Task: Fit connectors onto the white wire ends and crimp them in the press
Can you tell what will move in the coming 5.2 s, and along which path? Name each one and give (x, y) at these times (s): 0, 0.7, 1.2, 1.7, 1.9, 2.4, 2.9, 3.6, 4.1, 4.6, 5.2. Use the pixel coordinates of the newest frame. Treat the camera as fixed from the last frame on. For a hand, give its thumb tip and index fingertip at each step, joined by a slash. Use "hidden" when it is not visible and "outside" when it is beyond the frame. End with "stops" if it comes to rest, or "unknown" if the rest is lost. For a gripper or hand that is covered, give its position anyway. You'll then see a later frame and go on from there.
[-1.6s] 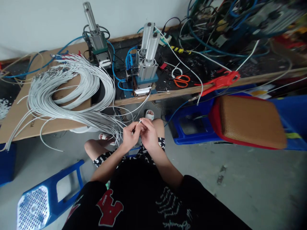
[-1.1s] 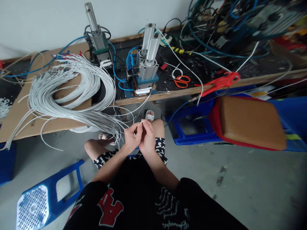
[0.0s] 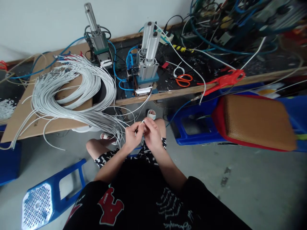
right hand: (144, 119)/(145, 122) (145, 120)/(143, 122) (145, 118)/(144, 119) (148, 120)/(146, 121) (148, 121)/(146, 121) (148, 122)/(144, 120) (143, 118)/(141, 115) (142, 117)/(141, 118) (143, 117)/(141, 119) (143, 117)/(144, 119) (141, 116)/(140, 116)

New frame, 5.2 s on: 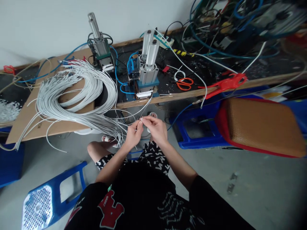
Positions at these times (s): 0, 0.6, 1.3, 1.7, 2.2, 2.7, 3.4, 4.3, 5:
short white wire: (138, 125) (143, 109) (144, 106) (143, 105) (142, 105) (143, 104) (142, 105) (146, 116) (146, 123)
left hand: (142, 122)/(141, 131) (146, 106)/(147, 114) (147, 101)/(147, 109) (146, 99)/(148, 108) (145, 98)/(147, 107) (145, 99)/(147, 107) (145, 98)/(147, 107) (147, 117)/(148, 124) (146, 125)/(147, 133)
right hand: (141, 119)/(141, 120) (152, 111)/(150, 112) (157, 128)/(162, 121) (157, 128)/(162, 121) (157, 128)/(162, 122) (157, 128)/(162, 122) (158, 128)/(163, 122) (158, 123)/(159, 119) (147, 116)/(148, 111)

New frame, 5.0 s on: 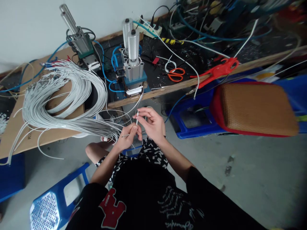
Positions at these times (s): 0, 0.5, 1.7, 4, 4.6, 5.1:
short white wire: (137, 123) (136, 123) (136, 124) hidden (137, 127) (134, 131)
right hand: (136, 116)/(137, 111) (135, 116)/(138, 111) (139, 112)/(139, 115) (137, 140)/(142, 143) (139, 121)/(139, 121) (137, 128)/(138, 129)

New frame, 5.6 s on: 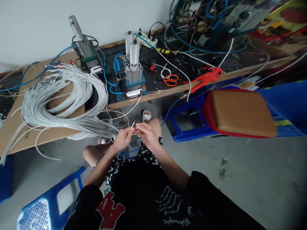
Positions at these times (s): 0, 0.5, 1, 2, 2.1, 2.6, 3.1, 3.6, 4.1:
left hand: (134, 129)/(136, 135) (135, 131)/(136, 137) (135, 129)/(138, 133) (134, 126)/(136, 132) (134, 126)/(136, 132) (133, 126)/(135, 130) (133, 126)/(136, 129) (134, 126)/(133, 129) (133, 125)/(135, 128)
right hand: (137, 126)/(136, 126) (137, 125)/(137, 125) (135, 124)/(137, 125) (136, 121)/(136, 123) (137, 122)/(137, 123) (134, 121)/(135, 122) stops

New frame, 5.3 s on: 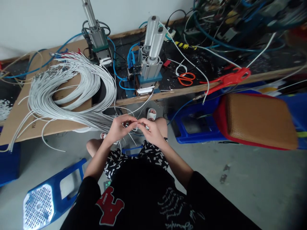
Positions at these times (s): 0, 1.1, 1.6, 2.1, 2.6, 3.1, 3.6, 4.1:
short white wire: (133, 127) (136, 128) (135, 130) (136, 130) (137, 131) (136, 132) stops
right hand: (136, 124)/(135, 127) (136, 125)/(137, 126) (134, 127)/(135, 128) (135, 127)/(136, 129) (135, 129)/(137, 129) stops

